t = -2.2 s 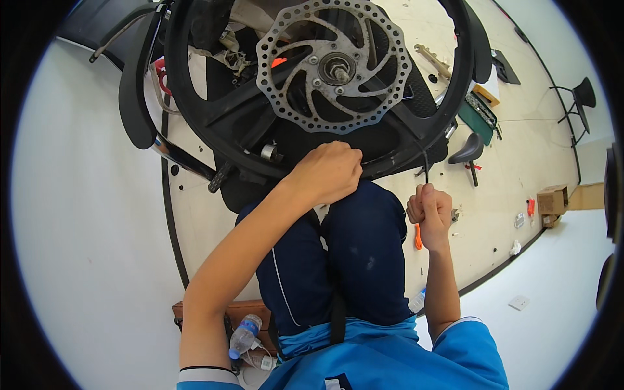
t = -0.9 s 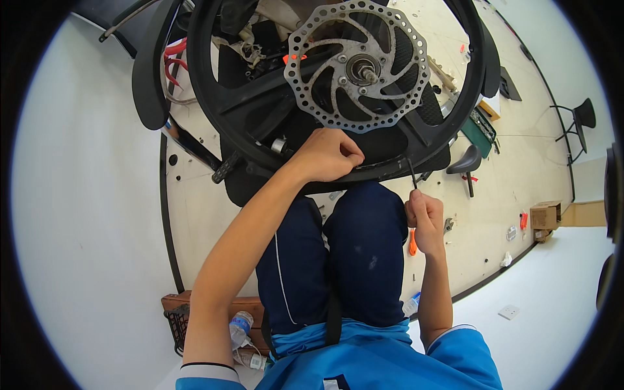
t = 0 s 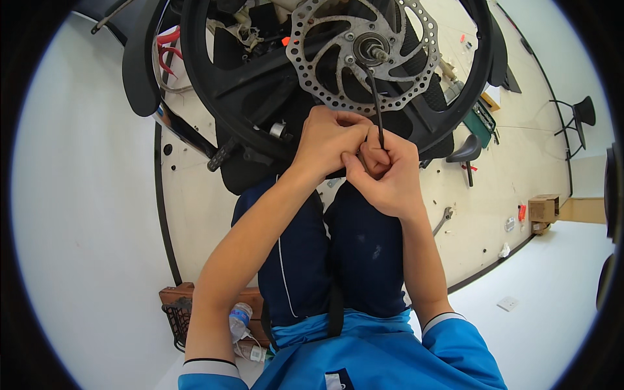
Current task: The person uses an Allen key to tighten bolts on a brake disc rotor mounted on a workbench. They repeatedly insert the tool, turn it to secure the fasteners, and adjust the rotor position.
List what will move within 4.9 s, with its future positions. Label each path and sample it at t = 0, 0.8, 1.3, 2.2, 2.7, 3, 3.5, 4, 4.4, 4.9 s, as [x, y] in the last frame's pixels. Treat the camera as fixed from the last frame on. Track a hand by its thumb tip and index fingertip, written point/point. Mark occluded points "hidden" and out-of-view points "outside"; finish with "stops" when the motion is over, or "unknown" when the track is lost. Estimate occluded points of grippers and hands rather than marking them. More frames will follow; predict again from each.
black L-shaped Allen key: [378, 115] [377, 112] [418, 163] [432, 166] [515, 67] [465, 58] [400, 49] [424, 39] [435, 35] [441, 56]
left hand: [365, 131]/[362, 132] [365, 128]/[364, 128] [362, 153]/[363, 145] [352, 37]/[374, 22] [363, 35]/[372, 9] [358, 36]/[368, 3] [355, 34]/[373, 6] [363, 39]/[383, 23] [367, 38]/[385, 22] [370, 40]/[387, 23]
right hand: [344, 161]/[385, 166] [345, 164]/[384, 163] [384, 174]/[413, 183] [408, 188]/[424, 205] [479, 66]/[445, 63] [417, 39]/[401, 33] [377, 40]/[379, 23] [398, 40]/[399, 22] [394, 31]/[407, 13] [391, 32]/[404, 16]

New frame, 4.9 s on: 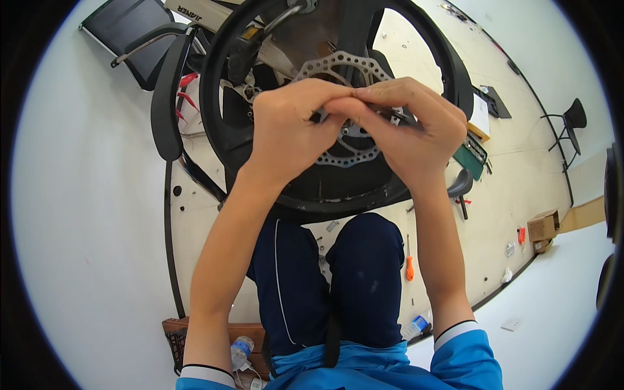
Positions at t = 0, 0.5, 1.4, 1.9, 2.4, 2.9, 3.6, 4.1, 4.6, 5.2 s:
black L-shaped Allen key: [392, 113] [397, 109] [366, 102] [367, 107] hidden hidden hidden [372, 101] [405, 72] [389, 111]
left hand: [342, 105]/[353, 90] [342, 103]/[354, 84] [349, 106]/[351, 95] [347, 104]/[352, 92] [314, 82]/[317, 74] [327, 85]/[327, 47] [332, 91]/[334, 54] [343, 104]/[352, 93] [351, 103]/[354, 92] [343, 101]/[350, 89]
right hand: [353, 100]/[361, 86] [355, 108]/[363, 82] [358, 104]/[361, 89] [351, 104]/[355, 99] [377, 85]/[369, 79] [378, 97]/[363, 90] [365, 110]/[368, 103] [372, 111]/[377, 104] [402, 75]/[407, 74] [400, 123]/[405, 127]

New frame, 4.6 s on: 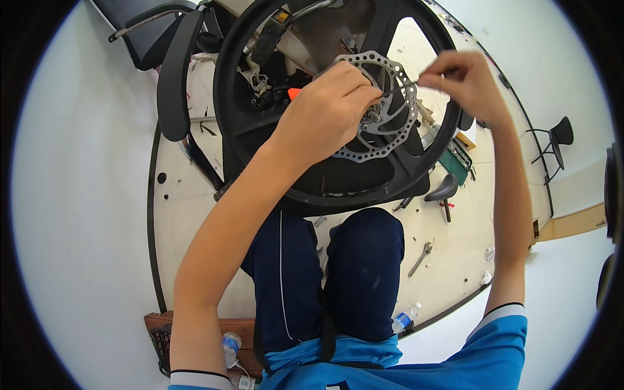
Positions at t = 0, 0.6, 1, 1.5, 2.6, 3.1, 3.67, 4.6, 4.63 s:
black L-shaped Allen key: [419, 81] [399, 115] [394, 118] [338, 159] hidden hidden [417, 203] [421, 216] [423, 216]
left hand: [369, 103]/[375, 93] [362, 100]/[371, 89] [352, 72]/[339, 49] [349, 82]/[333, 59] [324, 193]/[324, 190] [329, 185]/[324, 181] [356, 187]/[344, 190] [334, 182]/[336, 174] [334, 184]/[335, 175]
right hand: [418, 83]/[421, 83] [410, 127]/[412, 132] [400, 138]/[413, 147] [328, 175]/[334, 167] [351, 182]/[348, 170] [367, 184]/[361, 171] [395, 207]/[399, 199] [406, 211]/[405, 202] [408, 210]/[407, 200]

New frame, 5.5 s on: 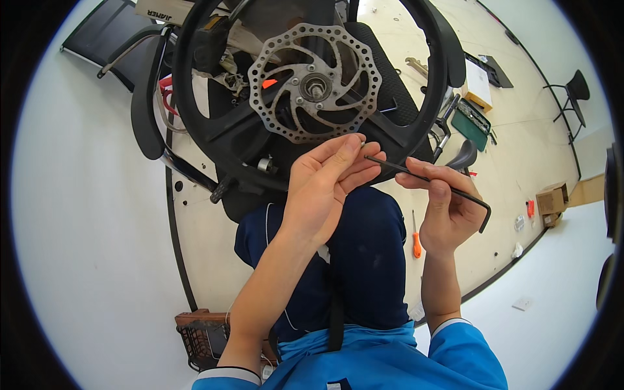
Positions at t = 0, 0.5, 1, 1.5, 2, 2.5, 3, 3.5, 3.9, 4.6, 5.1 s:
black L-shaped Allen key: [434, 181] [421, 174] [396, 133] [390, 141] [376, 131] [390, 143] [385, 134] [389, 141] [357, 128] [345, 117] [336, 109]
small silver bolt: [363, 143] [362, 132] [340, 97] [343, 95] [348, 99] [343, 97] [337, 96] [330, 94] stops
left hand: [347, 137]/[363, 136] [344, 127]/[363, 130] [327, 98]/[346, 93] [332, 95]/[348, 94] [337, 99]/[355, 93] [335, 92]/[355, 91] [335, 92]/[357, 93] [333, 118]/[351, 113] [381, 160]/[360, 139] [338, 197]/[366, 163] [330, 200]/[359, 169]
right hand: [431, 180]/[422, 162] [405, 168]/[403, 153] [373, 125]/[376, 106] [358, 126]/[351, 105] [358, 118]/[356, 100] [368, 122]/[363, 109] [360, 114]/[366, 103] [361, 123]/[358, 109] [355, 130]/[356, 114] [351, 124]/[363, 111] [328, 124]/[350, 118]

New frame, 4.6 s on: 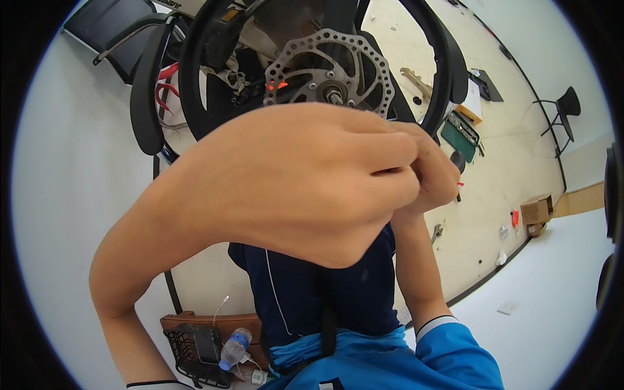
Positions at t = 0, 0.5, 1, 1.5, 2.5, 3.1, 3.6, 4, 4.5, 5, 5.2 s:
black L-shaped Allen key: [366, 127] [358, 119] [356, 118] [354, 117] [364, 116] [361, 111] [358, 106] [396, 77] [380, 100] [390, 144] [370, 135]
left hand: [355, 206]/[385, 174] [349, 209]/[383, 180] [366, 184]/[366, 131] [362, 143]/[362, 125] [348, 120]/[345, 104] [350, 117]/[348, 99] [344, 119]/[346, 102] [349, 123]/[348, 112] [352, 120]/[349, 112] [363, 129]/[369, 114] [356, 135]/[361, 115]
right hand: [365, 134]/[379, 122] [342, 132]/[367, 128] [338, 175]/[366, 144] [372, 140]/[378, 141] [372, 112]/[371, 103] [377, 116]/[366, 104] [372, 110]/[373, 105] [474, 44]/[438, 41] [415, 95]/[395, 83] [383, 162]/[381, 128] [405, 173]/[384, 163]

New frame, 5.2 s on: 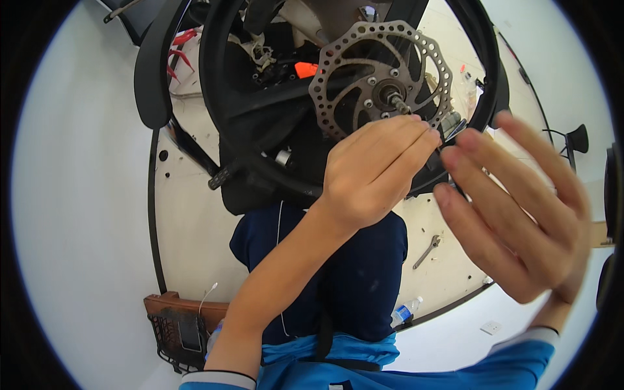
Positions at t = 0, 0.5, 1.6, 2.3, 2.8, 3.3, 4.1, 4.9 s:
black L-shaped Allen key: [444, 156] [468, 153] [458, 166] [452, 172] [455, 173] [451, 172] [430, 159] [453, 161]
left hand: [421, 148]/[437, 130] [435, 134]/[447, 126] [444, 144]/[454, 140] [430, 140]/[450, 134] [430, 148]/[451, 142] [426, 153]/[448, 140] [411, 118]/[412, 112] [420, 142]/[426, 130]
right hand: [472, 207]/[460, 195] [510, 177]/[506, 165] [465, 187]/[475, 185] [427, 254]/[460, 223] [432, 240]/[457, 210] [445, 185]/[462, 214] [431, 203]/[449, 214] [464, 186]/[489, 180]

